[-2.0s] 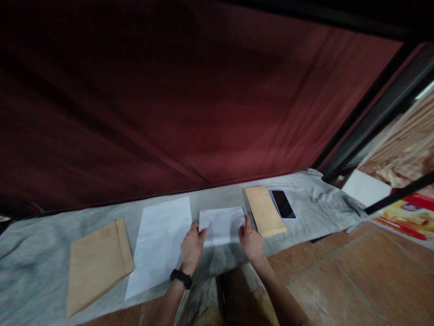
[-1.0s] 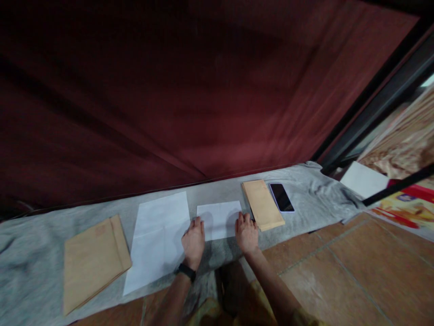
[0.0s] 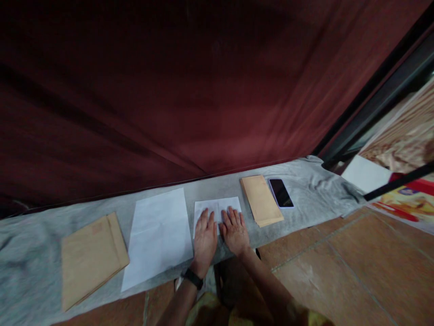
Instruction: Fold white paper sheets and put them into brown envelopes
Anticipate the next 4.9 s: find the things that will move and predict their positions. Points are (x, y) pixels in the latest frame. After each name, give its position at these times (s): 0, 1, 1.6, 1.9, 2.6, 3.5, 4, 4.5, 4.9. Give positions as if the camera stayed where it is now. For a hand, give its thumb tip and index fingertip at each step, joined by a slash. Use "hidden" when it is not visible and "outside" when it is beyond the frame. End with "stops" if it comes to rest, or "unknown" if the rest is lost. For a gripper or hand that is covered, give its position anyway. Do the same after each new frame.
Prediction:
folded white paper sheet: (218, 216) (217, 217) (216, 215) (219, 216) (220, 232) (219, 217) (219, 214) stops
left hand: (213, 225)/(214, 212) (214, 230)/(206, 218) (210, 227)/(198, 214) (200, 220)/(192, 209) (193, 274)/(209, 261) (201, 221)/(198, 227) (200, 215)/(195, 217) (200, 211)/(196, 216) (201, 209)/(196, 212)
right hand: (223, 225)/(223, 212) (229, 218)/(234, 205) (233, 209)/(235, 196) (236, 219)/(235, 218) (251, 258)/(236, 252) (241, 221)/(242, 224) (240, 215)/(243, 217) (241, 211)/(244, 214) (240, 210)/(244, 210)

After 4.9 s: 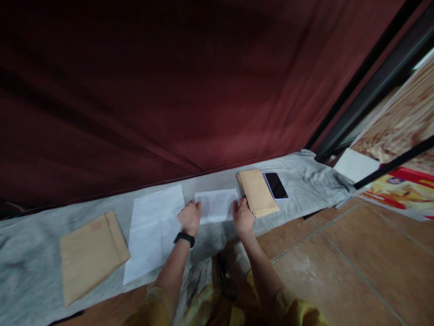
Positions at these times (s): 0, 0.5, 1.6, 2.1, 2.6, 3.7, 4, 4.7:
left hand: (199, 203)/(194, 207) (199, 201)/(195, 205) (218, 215)/(215, 204) (216, 221)/(216, 207) (214, 219)/(215, 207) (213, 204)/(204, 194) (208, 212)/(198, 201) (217, 232)/(207, 217)
right hand: (237, 203)/(241, 203) (237, 205)/(238, 203) (236, 204)/(236, 204) (212, 209)/(212, 200) (216, 207)/(215, 198) (224, 207)/(224, 195) stops

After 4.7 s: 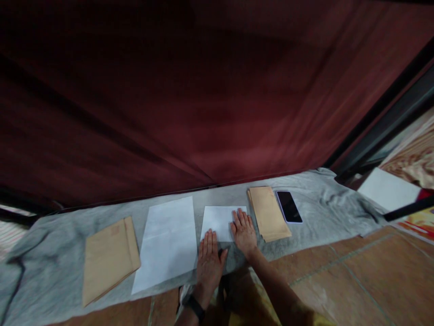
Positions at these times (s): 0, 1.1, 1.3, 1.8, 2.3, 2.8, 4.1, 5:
right hand: (233, 225)/(234, 212) (234, 247)/(238, 230) (240, 252)/(244, 234) (222, 233)/(221, 220) (234, 230)/(236, 217) (234, 230)/(236, 216) (236, 221)/(239, 209) (236, 223)/(240, 211)

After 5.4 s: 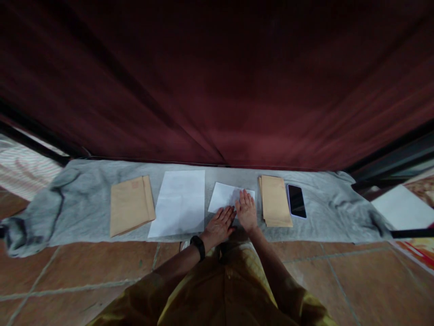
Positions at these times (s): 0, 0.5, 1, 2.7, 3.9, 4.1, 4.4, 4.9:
left hand: (235, 230)/(236, 214) (229, 229)/(229, 212) (221, 228)/(217, 211) (215, 236)/(226, 221) (219, 233)/(227, 225) (217, 230)/(223, 224) (219, 218)/(218, 220) (218, 211)/(218, 214)
right hand: (237, 203)/(240, 193) (239, 207)/(243, 196) (243, 208)/(249, 197) unknown

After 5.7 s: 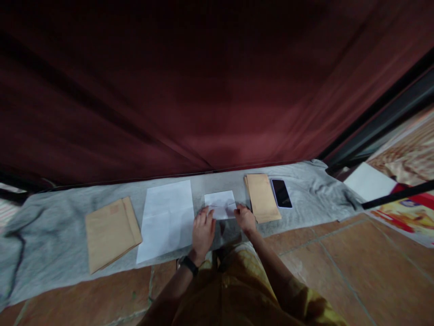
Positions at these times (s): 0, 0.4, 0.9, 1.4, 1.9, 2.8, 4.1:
left hand: (213, 220)/(214, 211) (219, 226)/(218, 214) (220, 220)/(216, 208) (220, 215)/(214, 203) (220, 214)/(214, 202) (222, 222)/(222, 209) (224, 207)/(219, 195)
right hand: (237, 212)/(236, 211) (237, 208)/(236, 208) (235, 203)/(235, 202) (234, 199)/(234, 198) (232, 197)/(234, 196) (222, 203)/(221, 197) (228, 206)/(229, 195)

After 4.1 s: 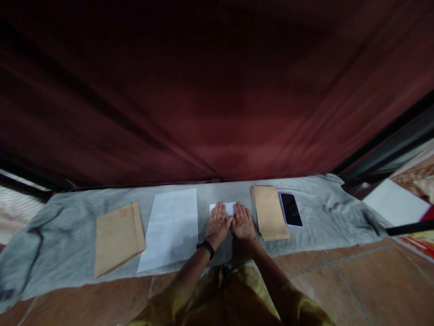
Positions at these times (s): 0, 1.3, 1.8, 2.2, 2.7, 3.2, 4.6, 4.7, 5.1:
left hand: (229, 219)/(224, 206) (223, 233)/(225, 218) (224, 237)/(218, 220) (225, 236)/(221, 220) (239, 221)/(237, 208) (229, 218)/(225, 205) (224, 237)/(221, 221) stops
right hand: (234, 218)/(235, 206) (218, 227)/(218, 215) (233, 229)/(235, 215) (233, 229)/(235, 215) (233, 229)/(235, 215) (232, 229)/(234, 214) (231, 216)/(231, 205) (233, 215)/(233, 205) (225, 226)/(223, 215)

